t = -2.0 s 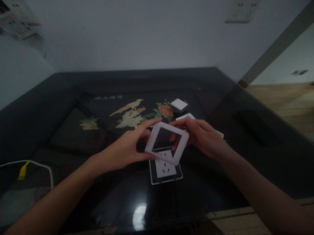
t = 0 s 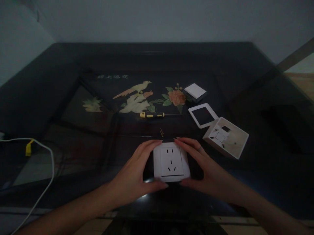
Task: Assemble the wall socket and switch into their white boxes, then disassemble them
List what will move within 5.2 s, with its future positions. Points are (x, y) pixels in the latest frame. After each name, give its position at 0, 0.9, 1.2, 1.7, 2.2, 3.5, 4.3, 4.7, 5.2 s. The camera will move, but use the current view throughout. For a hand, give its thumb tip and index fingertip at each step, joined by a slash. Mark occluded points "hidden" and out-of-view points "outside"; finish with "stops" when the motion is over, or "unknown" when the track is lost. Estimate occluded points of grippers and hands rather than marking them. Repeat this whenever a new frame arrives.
white socket faceplate frame: (171, 161) (171, 160) (171, 161) (171, 162) (171, 162) (235, 108) stops
wall socket in white box: (171, 162) (171, 162) (171, 163) (170, 163) (170, 162) (232, 111) (234, 110) stops
white switch mounting box: (227, 138) (227, 138) (227, 138) (227, 138) (227, 138) (217, 144) (211, 146) (208, 146) (185, 161)
white switch faceplate frame: (203, 116) (203, 116) (203, 116) (203, 116) (203, 116) (193, 117) (185, 120) stops
left hand: (163, 183)/(161, 143) (162, 177)/(164, 141) (162, 178)/(164, 141) (162, 172)/(161, 145) (161, 169)/(160, 145) (198, 154)/(206, 142) (187, 150)/(202, 136) (166, 140)/(175, 127) (157, 142)/(166, 137)
right hand: (182, 180)/(174, 142) (181, 180)/(170, 141) (180, 180)/(173, 142) (178, 179)/(173, 142) (176, 188)/(172, 140) (237, 113)/(236, 99) (256, 109)/(254, 92) (211, 136)/(204, 129) (190, 141)/(180, 139)

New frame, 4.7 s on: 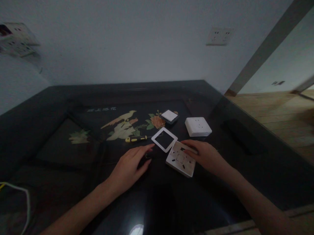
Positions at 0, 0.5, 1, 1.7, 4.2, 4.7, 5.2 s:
white switch mounting box: (182, 159) (163, 175) (157, 175) stops
black switch module: (169, 117) (169, 117) (169, 117) (158, 126) (136, 163) (131, 159) (132, 158)
white switch rocker: hidden hidden hidden (160, 126) (139, 160) (133, 156) (133, 156)
white switch rocker: hidden hidden hidden (153, 126) (128, 162) (122, 159) (122, 159)
yellow and black screwdriver: (139, 138) (139, 138) (139, 138) (139, 138) hidden (181, 153) (179, 151)
left hand: (149, 159)/(154, 146) (140, 163)/(147, 157) (143, 164)/(148, 157) (136, 156)/(139, 144) (144, 174)/(137, 149) (139, 168)/(130, 147) (138, 167)/(129, 145)
right hand: (185, 150)/(179, 145) (169, 158)/(161, 157) (161, 132)/(159, 125) (158, 138)/(153, 113) unknown

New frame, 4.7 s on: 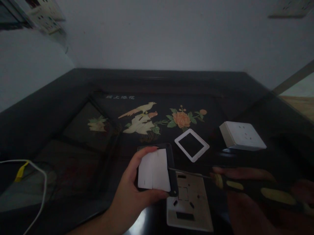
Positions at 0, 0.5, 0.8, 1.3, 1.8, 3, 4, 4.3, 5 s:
black switch module: (156, 170) (156, 168) (152, 157) (151, 162) (142, 143) (156, 161) (155, 158) (154, 158) (196, 155)
white switch rocker: (161, 170) (159, 166) (157, 156) (158, 159) (173, 141) (169, 134) stops
white switch rocker: (146, 170) (145, 167) (142, 158) (143, 163) (132, 144) (146, 161) (142, 159) (142, 160) (144, 145)
yellow and black screwdriver: (243, 187) (242, 184) (272, 178) (176, 177) (180, 146) hidden hidden hidden (239, 150)
left hand: (170, 192)/(155, 152) (166, 186)/(153, 149) (162, 170)/(153, 142) (164, 177)/(158, 145) (145, 144)/(135, 125) (161, 180)/(149, 143) (161, 178)/(144, 141) (162, 180)/(146, 142) (155, 151)/(147, 132)
right hand: (234, 191)/(293, 179) (237, 188)/(291, 176) (275, 168)/outside (169, 164)/(156, 164) (181, 141)/(173, 142) unknown

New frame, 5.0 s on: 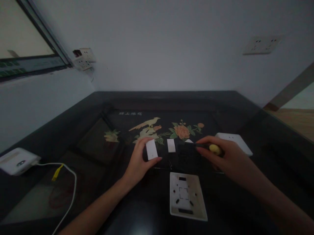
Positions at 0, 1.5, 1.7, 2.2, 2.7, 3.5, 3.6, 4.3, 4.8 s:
black switch module: (190, 156) (187, 189) (187, 194) (186, 194) (186, 194) (188, 194) (187, 194) (186, 194) (185, 196)
white switch rocker: (152, 150) (163, 147) stops
yellow and black screwdriver: (214, 149) (243, 171) (266, 178) (233, 173) (213, 164) (211, 168) stops
left hand: (160, 155)/(154, 141) (182, 210)/(181, 169) (182, 214)/(183, 174) (181, 212)/(183, 175) (182, 213)/(185, 175) (186, 217)/(184, 175) (187, 217)/(184, 174) (181, 213)/(183, 173) (177, 214)/(185, 175)
right hand: (197, 149)/(196, 150) (219, 168)/(215, 163) (235, 164)/(231, 159) (220, 170)/(219, 168) (213, 184)/(208, 173) (201, 220)/(193, 187) (202, 215)/(195, 188) (200, 214)/(192, 191) (197, 218)/(192, 191)

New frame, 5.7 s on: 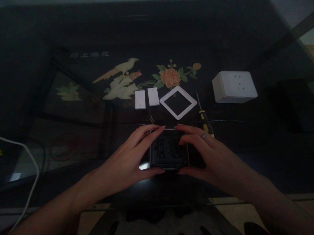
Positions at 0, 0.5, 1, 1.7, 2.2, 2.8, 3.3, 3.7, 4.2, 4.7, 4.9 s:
left hand: (160, 166)/(167, 128) (161, 167)/(166, 128) (162, 165)/(168, 130) (162, 169)/(164, 124) (157, 167)/(160, 128) (157, 165)/(161, 130) (157, 167)/(161, 128) (166, 174)/(170, 129) (165, 173)/(175, 136) stops
right hand: (183, 165)/(179, 146) (184, 165)/(179, 145) (186, 163)/(178, 146) (184, 168)/(180, 144) (186, 167)/(183, 144) (186, 165)/(183, 144) (186, 167)/(178, 141) (189, 119)/(181, 111) (155, 119)/(151, 119) (153, 114)/(152, 114) (151, 114)/(149, 114)

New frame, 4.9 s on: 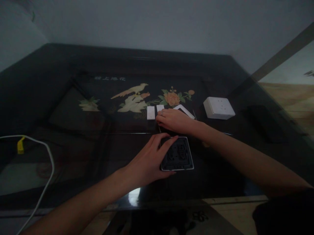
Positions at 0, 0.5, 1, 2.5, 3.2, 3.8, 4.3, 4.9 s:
small metal screw: (159, 127) (190, 124) (188, 138) (183, 142) (184, 144) stops
left hand: (171, 171)/(180, 138) (170, 165)/(176, 135) (172, 174)/(172, 133) (171, 162)/(176, 135) stops
right hand: (159, 124)/(157, 124) (192, 120)/(189, 112) (190, 143)/(189, 141) (189, 143)/(185, 145) (187, 145)/(185, 147) (189, 145)/(184, 148) (186, 146)/(184, 146) (188, 145)/(186, 147)

